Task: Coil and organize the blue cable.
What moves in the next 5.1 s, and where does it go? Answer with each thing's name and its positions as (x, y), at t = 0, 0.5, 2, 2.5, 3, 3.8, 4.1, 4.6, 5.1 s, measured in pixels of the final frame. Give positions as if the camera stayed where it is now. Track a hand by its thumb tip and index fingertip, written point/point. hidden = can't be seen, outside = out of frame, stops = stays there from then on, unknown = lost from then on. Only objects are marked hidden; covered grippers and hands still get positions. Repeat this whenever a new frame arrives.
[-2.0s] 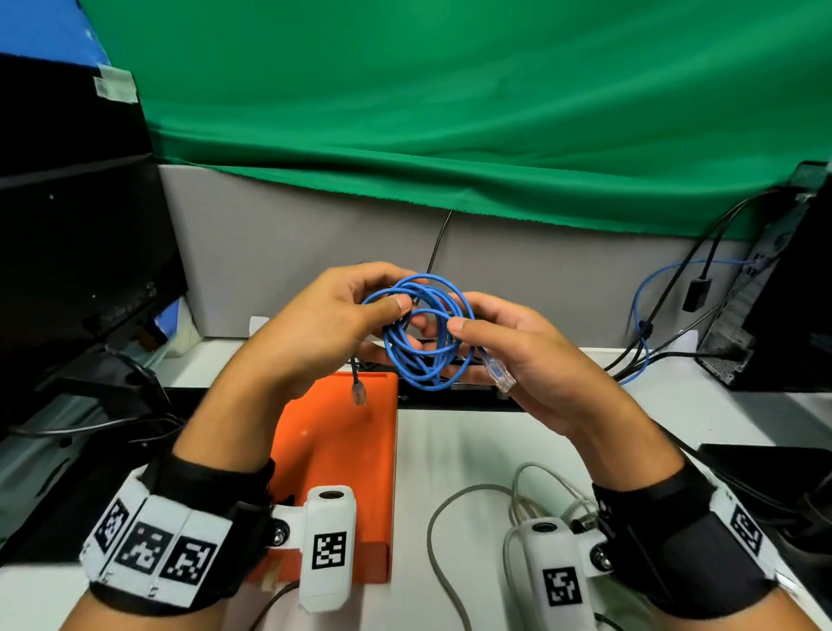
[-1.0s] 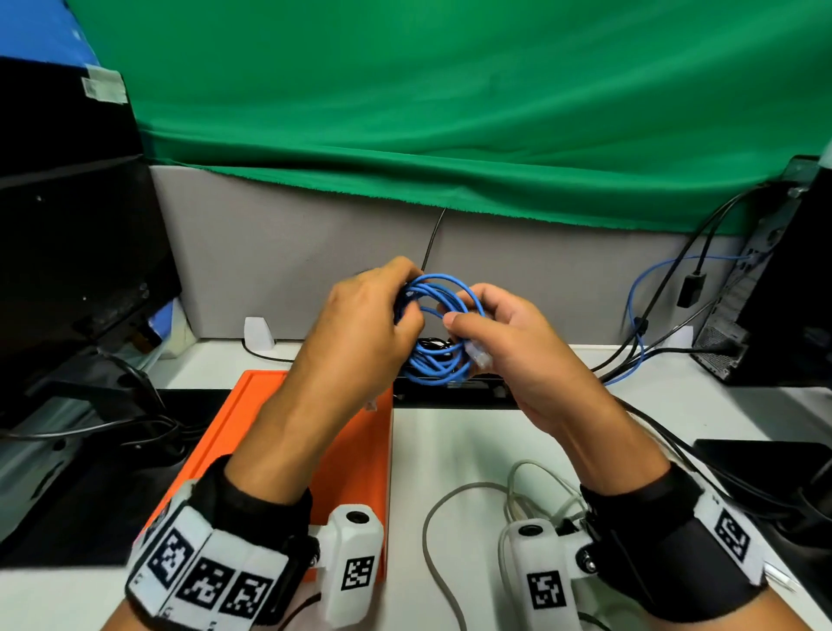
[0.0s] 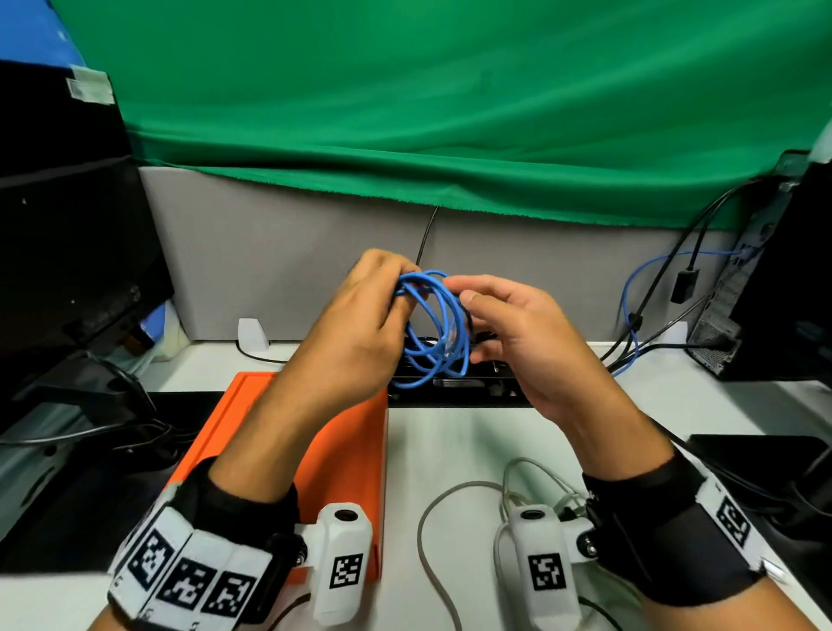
blue ethernet cable: (430, 329) (444, 327) (441, 313) (438, 330) (418, 314) (431, 297) (425, 342) (433, 319) (380, 273)
left hand: (411, 285)/(424, 292) (422, 281)/(436, 293) (431, 276)/(440, 297) (421, 257)/(396, 296) (394, 241)/(366, 277) (419, 243)/(436, 284) (435, 273)/(412, 337) (397, 226)/(398, 289) (314, 197)/(335, 251)
right hand: (466, 296)/(442, 287) (454, 311)/(441, 309) (464, 269)/(459, 296) (428, 323)/(429, 328) (468, 284)/(453, 291) (463, 273)/(454, 303) (441, 307)/(446, 319) (450, 276)/(433, 295) (442, 340)/(418, 330)

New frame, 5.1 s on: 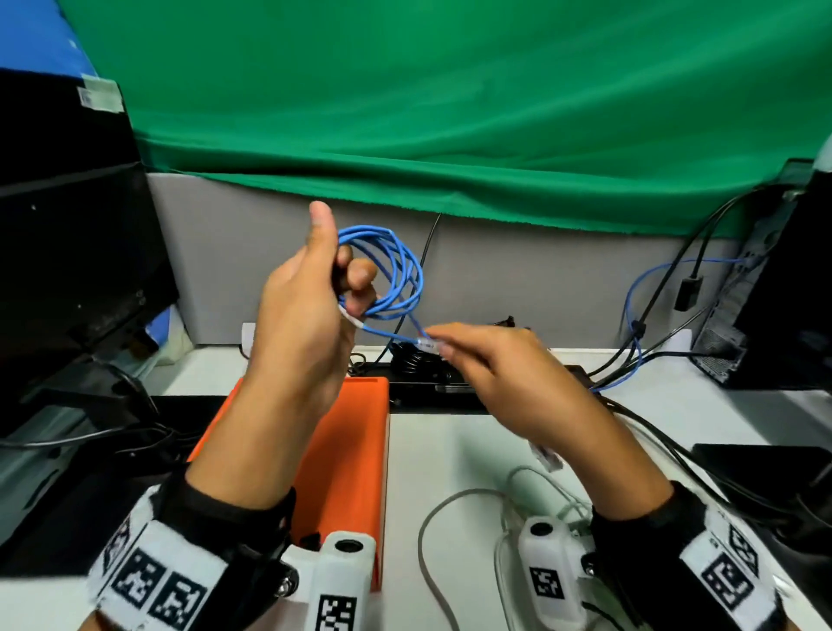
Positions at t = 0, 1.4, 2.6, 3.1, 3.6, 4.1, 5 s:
blue ethernet cable: (382, 280) (440, 319) (435, 314) (441, 323) (418, 319) (433, 327) (446, 326)
left hand: (317, 205)/(337, 259) (414, 234)/(444, 290) (422, 247)/(423, 300) (428, 248)/(432, 305) (397, 239)/(401, 296) (418, 259)/(437, 301) (410, 293)/(414, 274)
right hand: (444, 347)/(420, 337) (457, 285)/(464, 333) (449, 293)/(462, 296) (437, 314)/(449, 280) (518, 261)/(468, 322) (448, 282)/(431, 312) (471, 319)/(457, 308)

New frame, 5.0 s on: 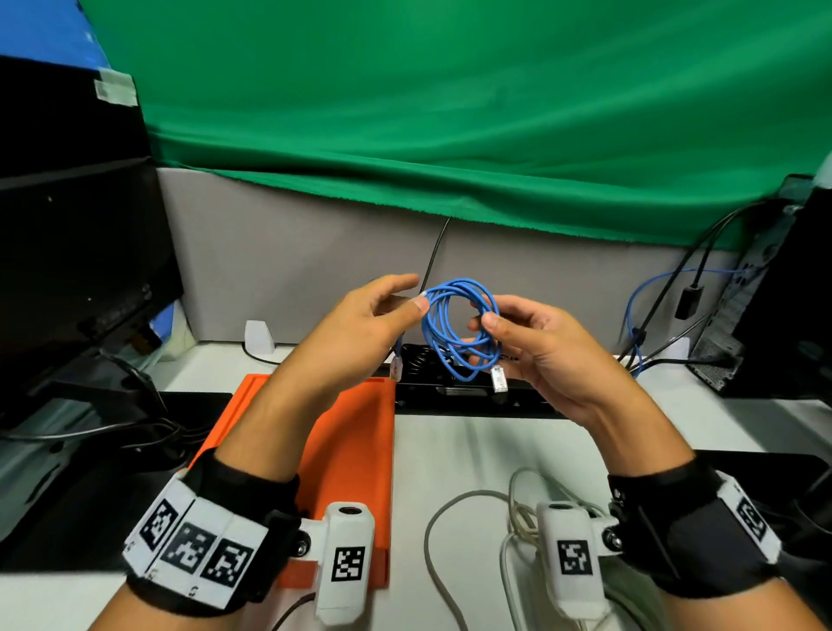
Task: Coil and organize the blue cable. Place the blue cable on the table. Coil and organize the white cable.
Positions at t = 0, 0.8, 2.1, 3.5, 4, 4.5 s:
blue ethernet cable: (460, 328) (437, 343) (462, 343) stops
cream-white USB cable: (526, 523) (526, 523) (639, 583) (444, 280) (515, 378) (514, 359)
left hand: (425, 295)/(428, 276) (386, 268)/(408, 272) (511, 449)/(513, 438) (168, 179)/(185, 207) (425, 271)/(453, 284) (428, 237)/(472, 244)
right hand: (484, 321)/(469, 310) (444, 323)/(460, 339) (539, 518)/(529, 510) (552, 346)/(551, 351) (487, 326)/(495, 220) (495, 295)/(478, 307)

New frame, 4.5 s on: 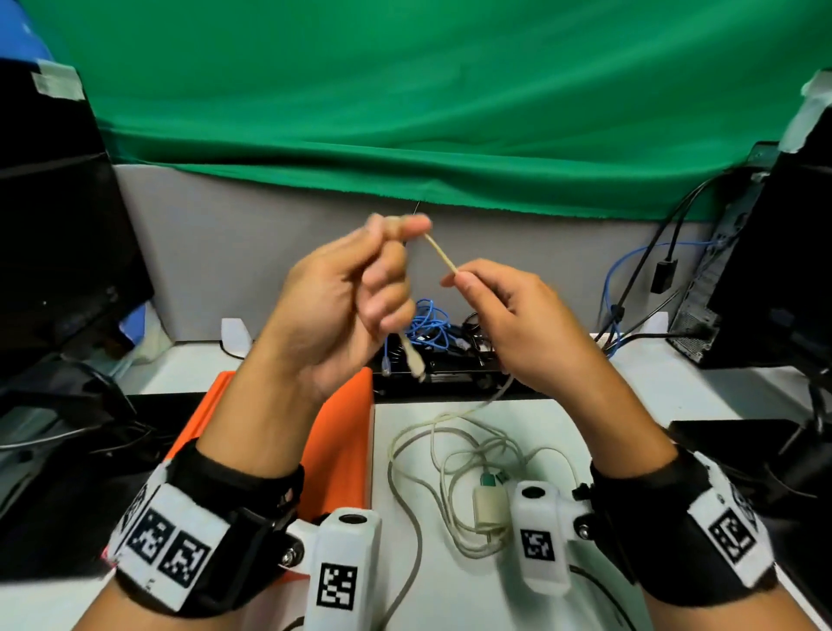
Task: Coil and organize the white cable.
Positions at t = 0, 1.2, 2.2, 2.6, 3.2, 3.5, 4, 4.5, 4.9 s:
cream-white USB cable: (468, 338) (386, 266) (436, 327) (413, 247) (425, 295) (432, 322) (421, 295) (456, 294) (448, 302)
left hand: (381, 220)/(425, 223) (396, 224)/(395, 167) (441, 306)/(425, 343) (374, 200)/(416, 206) (465, 309)/(439, 366) (435, 242)/(436, 297) (439, 248)/(433, 288) (421, 323)/(419, 321) (415, 297)/(420, 281)
right hand: (457, 276)/(442, 290) (413, 359)/(413, 381) (491, 318)/(481, 334) (470, 259)/(451, 279) (447, 344)/(491, 344) (443, 253)/(428, 304) (453, 250)/(442, 295) (483, 249)/(475, 284) (470, 255)/(465, 297)

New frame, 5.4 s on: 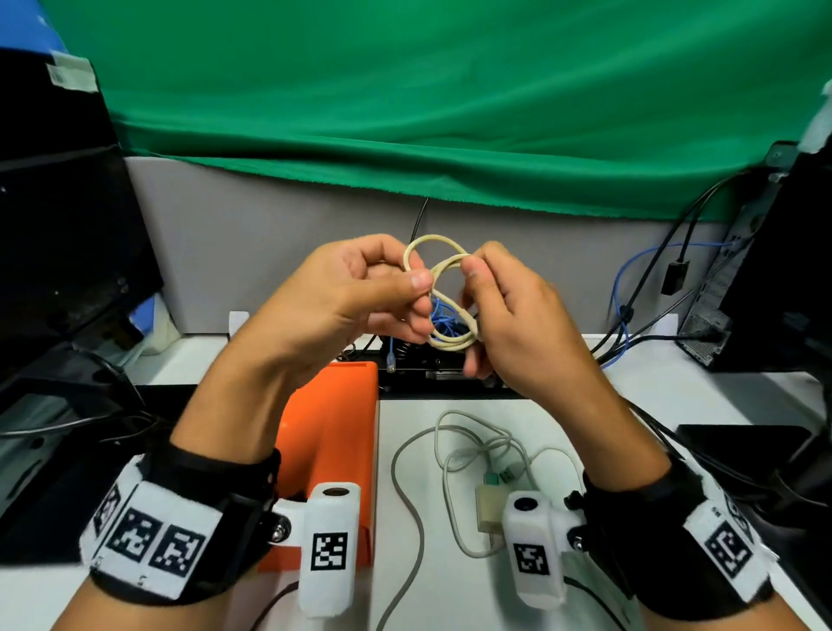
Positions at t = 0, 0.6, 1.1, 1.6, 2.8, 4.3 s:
cream-white USB cable: (443, 294) (438, 298) (448, 300) (448, 300) (463, 276) (458, 303)
left hand: (430, 278)/(424, 282) (423, 280)/(418, 257) (440, 265)/(439, 267) (431, 255)/(444, 264) (446, 249)/(437, 234) (429, 271)/(414, 274)
right hand: (468, 259)/(470, 298) (454, 264)/(453, 301) (476, 259)/(475, 306) (479, 295)/(455, 298) (448, 267)/(432, 261) (478, 286)/(478, 281)

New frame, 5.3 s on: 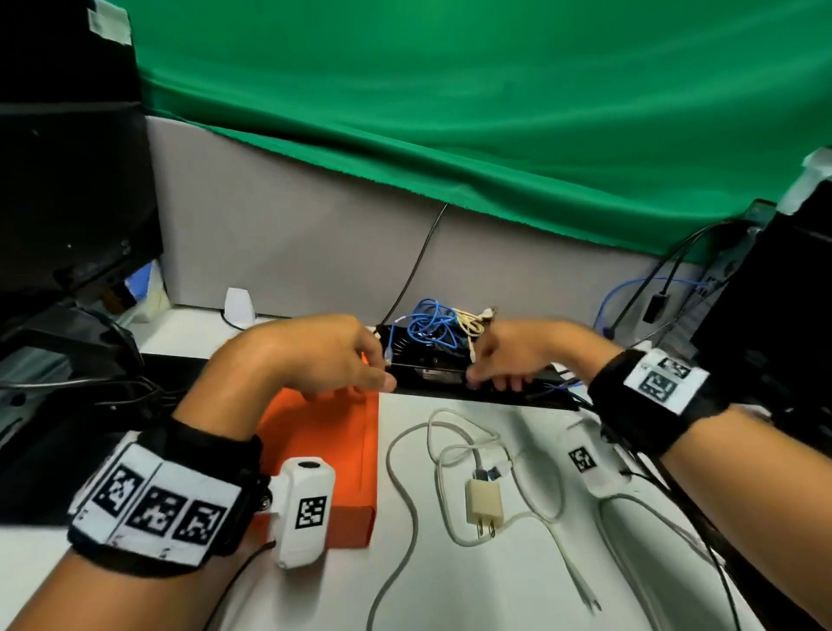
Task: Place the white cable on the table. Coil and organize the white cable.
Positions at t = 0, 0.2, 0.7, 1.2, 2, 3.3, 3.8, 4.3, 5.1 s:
white cable with charger plug: (474, 496) (484, 500) (501, 476) (524, 344) (530, 261) (465, 328) (508, 328) (440, 295) (492, 301)
left hand: (398, 384)/(382, 388) (400, 382)/(390, 389) (454, 413)/(458, 401) (528, 306)/(533, 308) (484, 263)/(385, 197) (472, 256)/(493, 193) (496, 267)/(507, 315) (429, 204)/(462, 199) (479, 232)/(538, 246)
right hand: (466, 377)/(487, 384) (454, 492)/(487, 470) (493, 461)/(481, 443) (549, 265)/(564, 227) (563, 271)/(543, 290) (461, 357)/(471, 392) (573, 271)/(571, 268) (462, 343)/(429, 330) (554, 269)/(537, 276)

